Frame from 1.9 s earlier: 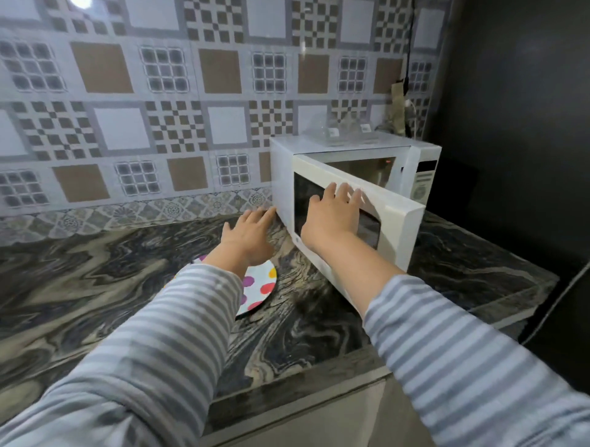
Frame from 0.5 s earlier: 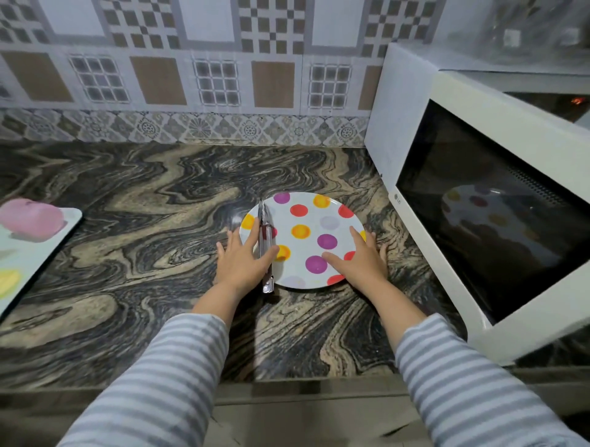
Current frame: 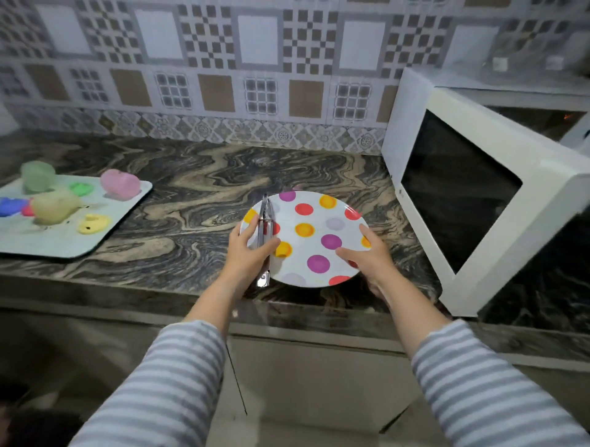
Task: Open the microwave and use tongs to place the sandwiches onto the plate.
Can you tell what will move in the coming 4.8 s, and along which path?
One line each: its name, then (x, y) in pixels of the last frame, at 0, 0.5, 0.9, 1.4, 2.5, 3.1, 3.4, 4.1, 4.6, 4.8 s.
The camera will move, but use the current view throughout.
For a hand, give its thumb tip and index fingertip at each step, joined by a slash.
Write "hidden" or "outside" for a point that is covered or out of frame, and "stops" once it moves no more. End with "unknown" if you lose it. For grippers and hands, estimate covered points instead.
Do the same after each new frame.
white plate with colorful polka dots: (307, 238) (322, 355) outside outside (583, 255) (538, 242) stops
metal tongs: (265, 240) (262, 377) outside outside (540, 259) (504, 249) (503, 249) (510, 250) (509, 239) (517, 236)
left hand: (279, 236)/(258, 212) (282, 371)/(243, 333) outside outside (580, 253)/(515, 234) (523, 244)/(483, 231) (521, 243)/(479, 233) (496, 251)/(477, 233) (497, 252)/(478, 233) (503, 249)/(484, 224)
right hand: (336, 250)/(358, 227) (363, 363)/(373, 306) outside/(482, 443) outside outside (554, 246)/(550, 227) (554, 246)/(549, 229) (532, 259)/(518, 247) (538, 248)/(528, 246) (551, 244)/(537, 240)

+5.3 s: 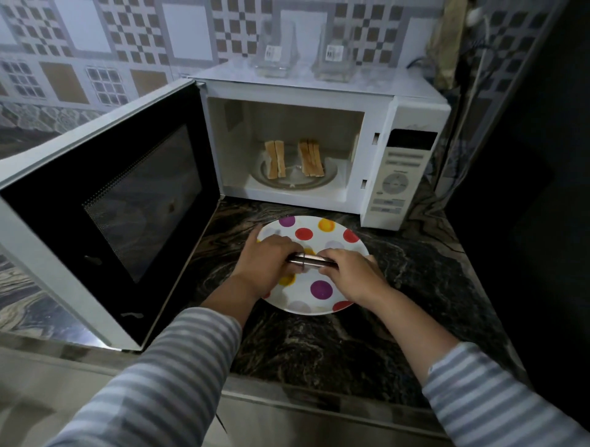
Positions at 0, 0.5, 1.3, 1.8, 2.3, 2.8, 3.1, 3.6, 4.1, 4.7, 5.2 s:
metal tongs: (306, 260) (307, 252) (297, 257) (300, 196) (280, 170) (282, 171) (288, 176) (299, 271) (303, 256) (313, 163) (312, 167)
triangular sandwich with brown crust: (275, 159) (275, 159) (275, 159) (275, 159) (275, 159) (279, 157) (284, 159) (289, 252) stops
left hand: (301, 262)/(304, 251) (297, 258)/(302, 244) (288, 261)/(292, 247) (265, 253)/(245, 233) (263, 257)/(246, 232) (258, 257)/(246, 233) (258, 257)/(245, 233) (256, 259)/(244, 235) (256, 260)/(244, 238) (259, 258)/(248, 236) (258, 257)/(247, 233)
right hand: (321, 261)/(314, 254) (309, 261)/(311, 236) (309, 265)/(309, 258) (303, 216)/(320, 209) (271, 171)/(284, 184) (282, 176)/(288, 184) (289, 185)/(304, 193) (303, 286)/(319, 278) (300, 273)/(326, 260) (304, 169)/(323, 177) (316, 172)/(324, 180)

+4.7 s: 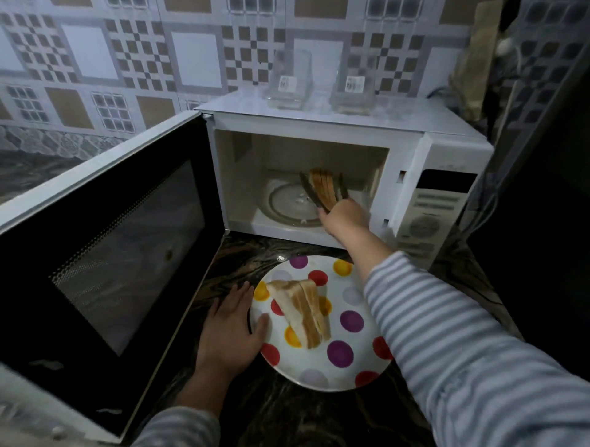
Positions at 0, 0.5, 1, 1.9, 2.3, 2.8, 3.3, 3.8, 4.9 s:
metal tongs: (327, 198) (325, 200) (339, 217) (367, 304) (344, 257) (292, 281) (292, 283) (279, 313) (266, 321)
triangular sandwich with brown crust: (324, 187) (323, 186) (334, 206) (355, 329) stops
left hand: (267, 314)/(254, 281) (266, 312)/(253, 278) (267, 314)/(253, 280) (265, 309)/(251, 281) (293, 294)/(264, 245) (276, 296)/(274, 278) (267, 295)/(267, 282) (267, 334)/(240, 297) (266, 312)/(252, 286)
right hand: (318, 205)/(338, 213) (330, 207)/(338, 215) (345, 234)/(354, 238) (372, 333)/(389, 308) (362, 282)/(371, 274) (311, 300)/(307, 279) (319, 300)/(333, 294) (290, 336)/(308, 327) (371, 315)/(379, 290)

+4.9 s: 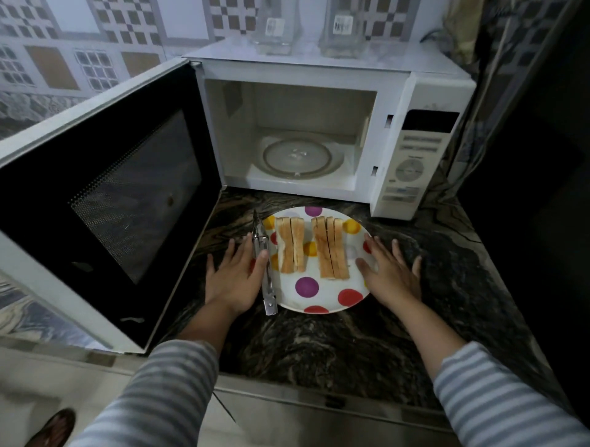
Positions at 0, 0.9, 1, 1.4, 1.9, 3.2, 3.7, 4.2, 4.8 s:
white plate with colorful polka dots: (313, 259) (311, 290) (309, 314) outside outside (71, 226) (132, 214) (143, 205) (143, 205)
metal tongs: (264, 263) (244, 304) (236, 340) outside outside outside (55, 207) (65, 213) (65, 213)
triangular sandwich with brown crust: (291, 244) (279, 278) (275, 308) outside outside outside (75, 193) (84, 198) hidden
triangular sandwich with brown crust: (330, 247) (333, 289) (333, 321) outside outside (36, 213) (119, 201) (131, 197) (131, 197)
left hand: (263, 253)/(250, 233) (248, 290)/(251, 264) (240, 320)/(246, 292) outside outside outside (51, 196)/(58, 183) (57, 200)/(55, 186) (58, 154)/(60, 128)
right hand: (360, 254)/(368, 233) (365, 293)/(379, 258) (368, 320)/(382, 278) outside/(367, 423) outside (60, 222)/(94, 193) (127, 207)/(154, 191) (132, 211)/(156, 197) (79, 178)/(103, 145)

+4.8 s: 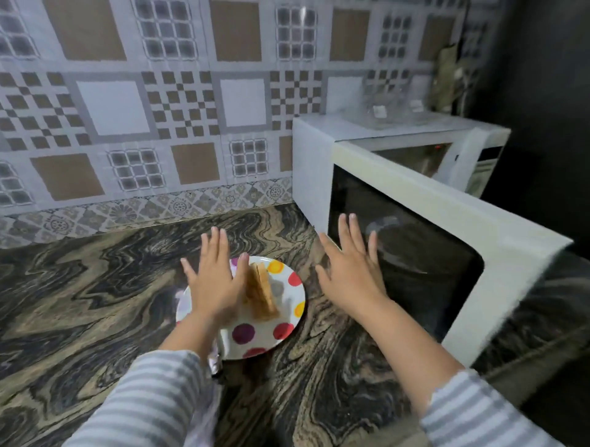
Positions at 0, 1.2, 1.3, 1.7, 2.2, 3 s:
white microwave door with dark window: (415, 247) (417, 200) (418, 193) (426, 182) stops
left hand: (244, 250)/(221, 225) (451, 164)/(431, 134) (446, 161)/(426, 132) (439, 155)/(413, 129) (476, 192)/(455, 166) (463, 207)/(477, 168)
right hand: (317, 259)/(321, 223) (480, 158)/(489, 123) (472, 154)/(476, 119) (455, 146)/(451, 117) (477, 144)/(468, 118) (484, 147)/(476, 113)

